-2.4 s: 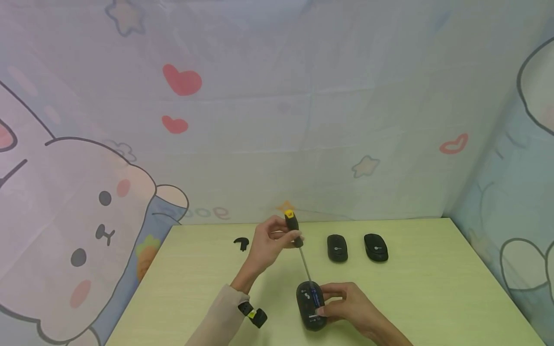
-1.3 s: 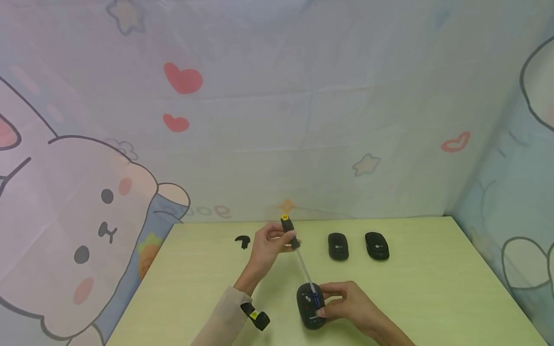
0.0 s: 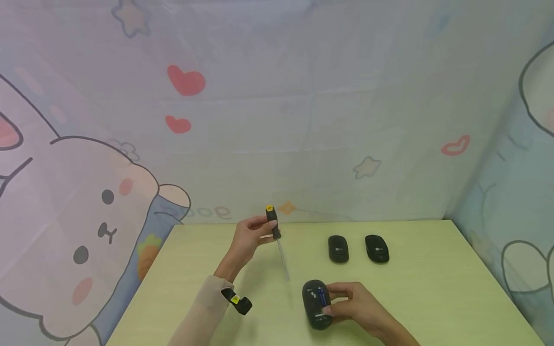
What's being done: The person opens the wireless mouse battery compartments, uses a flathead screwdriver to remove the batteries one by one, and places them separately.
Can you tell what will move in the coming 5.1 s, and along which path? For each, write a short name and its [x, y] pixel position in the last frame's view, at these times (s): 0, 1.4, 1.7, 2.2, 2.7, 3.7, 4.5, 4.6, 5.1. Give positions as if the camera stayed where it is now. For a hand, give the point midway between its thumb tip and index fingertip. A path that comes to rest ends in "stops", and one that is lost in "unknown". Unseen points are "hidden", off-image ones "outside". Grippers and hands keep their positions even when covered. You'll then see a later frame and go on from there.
black and yellow flathead screwdriver: [278, 241] [268, 258] stops
left hand: [274, 219] [267, 236] [266, 238] [267, 239] [268, 240] [270, 232] [300, 258] [302, 262] [311, 275]

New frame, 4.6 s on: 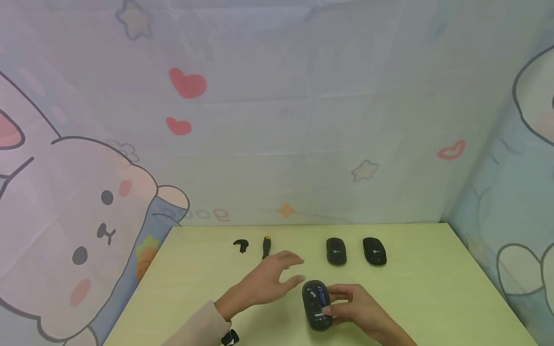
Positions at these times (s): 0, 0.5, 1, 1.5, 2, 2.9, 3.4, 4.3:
blue AA battery: [323, 298] [323, 298] [321, 298] [321, 298] [321, 299] [320, 300] [317, 298] [304, 279]
left hand: [301, 263] [310, 277] [312, 285] [312, 284] [312, 287] [315, 289] [314, 289] [303, 269]

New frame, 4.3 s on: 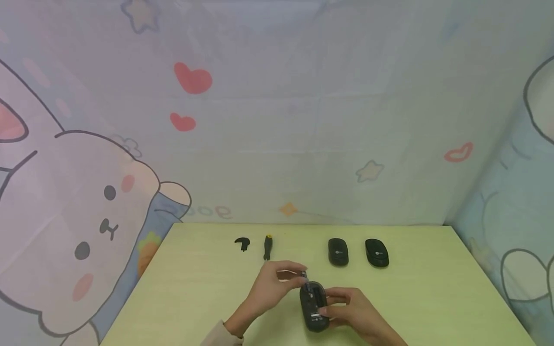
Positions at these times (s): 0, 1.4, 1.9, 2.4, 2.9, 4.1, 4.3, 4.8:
blue AA battery: [306, 280] [250, 271] [239, 264] [235, 260] [232, 253] [242, 262] stops
left hand: [304, 269] [251, 259] [241, 253] [237, 249] [234, 244] [244, 254] stops

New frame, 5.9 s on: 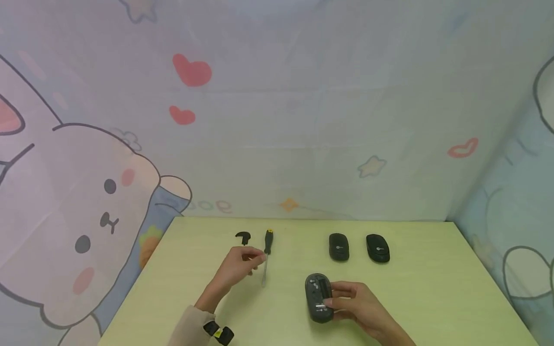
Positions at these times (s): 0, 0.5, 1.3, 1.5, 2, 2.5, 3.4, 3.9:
black wireless mouse with open battery compartment: [319, 298] [318, 297] [312, 299] [311, 298] [309, 286] [305, 267] [298, 245] [298, 245]
left hand: [265, 252] [284, 269] [301, 277] [301, 277] [300, 265] [296, 250] [290, 234] [289, 233]
right hand: [320, 285] [318, 285] [312, 287] [312, 286] [310, 277] [308, 262] [302, 243] [301, 242]

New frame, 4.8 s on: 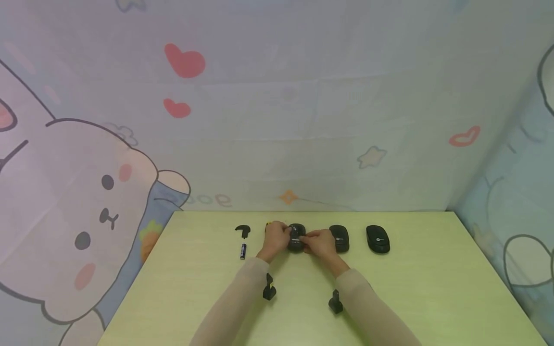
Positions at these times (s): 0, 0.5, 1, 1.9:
left hand: [288, 225] [285, 225] [297, 228] [323, 239]
right hand: [299, 234] [303, 232] [316, 232] [338, 239]

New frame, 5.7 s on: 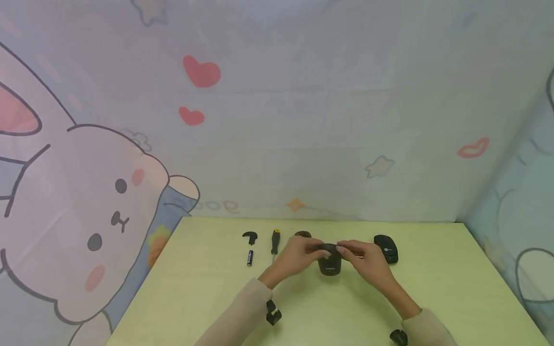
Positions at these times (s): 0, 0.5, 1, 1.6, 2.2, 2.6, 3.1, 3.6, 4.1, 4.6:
black wireless mouse: [330, 259] [325, 274] [325, 284] [325, 281] stops
left hand: [325, 248] [319, 255] [320, 263] [319, 260] [320, 263] [323, 267] [325, 267] [324, 269] [314, 254] [316, 256]
right hand: [332, 242] [327, 259] [326, 274] stops

